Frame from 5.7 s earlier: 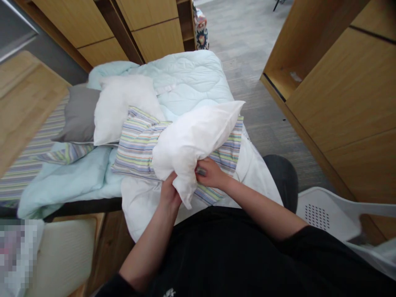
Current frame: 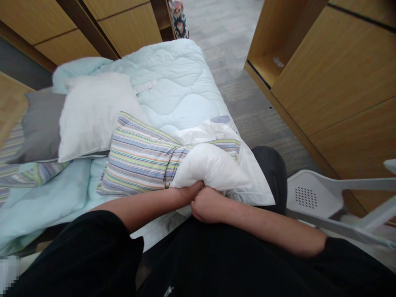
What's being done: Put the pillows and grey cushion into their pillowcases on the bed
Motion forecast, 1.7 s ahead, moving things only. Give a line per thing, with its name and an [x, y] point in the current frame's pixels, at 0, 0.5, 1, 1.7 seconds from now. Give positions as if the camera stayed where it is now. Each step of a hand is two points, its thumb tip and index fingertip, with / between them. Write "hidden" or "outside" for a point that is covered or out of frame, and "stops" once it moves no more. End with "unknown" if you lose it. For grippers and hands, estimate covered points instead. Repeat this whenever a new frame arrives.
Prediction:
right hand: [194, 211]/[199, 211] [200, 205]/[198, 202] [205, 206]/[203, 203] [209, 209]/[200, 200]

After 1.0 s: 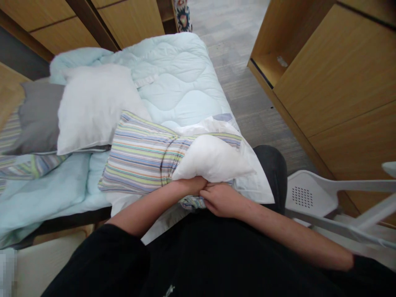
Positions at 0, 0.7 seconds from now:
striped pillowcase: [158, 158] [157, 149]

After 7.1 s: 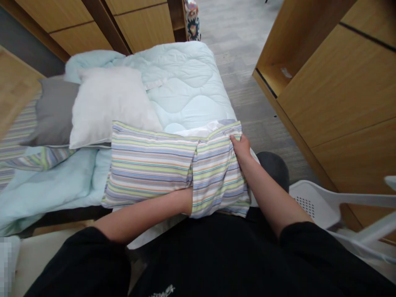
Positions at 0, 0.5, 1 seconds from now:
striped pillowcase: [179, 167] [182, 161] [180, 157]
right hand: [231, 135]/[233, 136] [203, 180]/[191, 169] [198, 177]/[188, 168]

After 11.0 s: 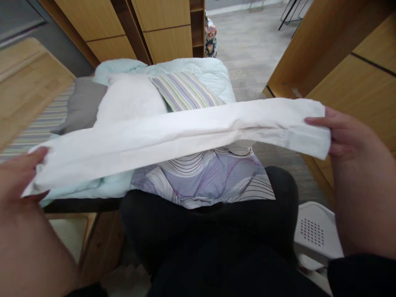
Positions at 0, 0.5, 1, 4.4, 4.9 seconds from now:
white pillowcase: [183, 136] [194, 181] [199, 184] hidden hidden
large white square pillow: [130, 101] [130, 101] [130, 101] [328, 212] [305, 212]
right hand: [302, 120]/[291, 108] [276, 197]/[274, 182] [283, 188]/[281, 187] [231, 219]/[196, 170] [303, 176]/[293, 169]

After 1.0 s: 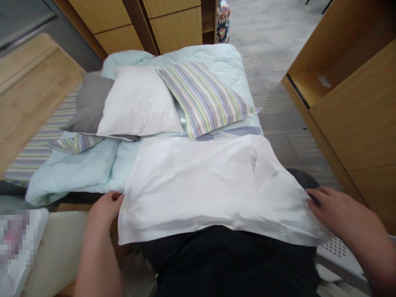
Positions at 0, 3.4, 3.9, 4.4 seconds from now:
large white square pillow: [139, 103] outside [376, 269] [372, 257]
right hand: [306, 197]/[303, 194] [255, 259]/[208, 188] [356, 199]/[334, 184] [314, 172]/[310, 159]

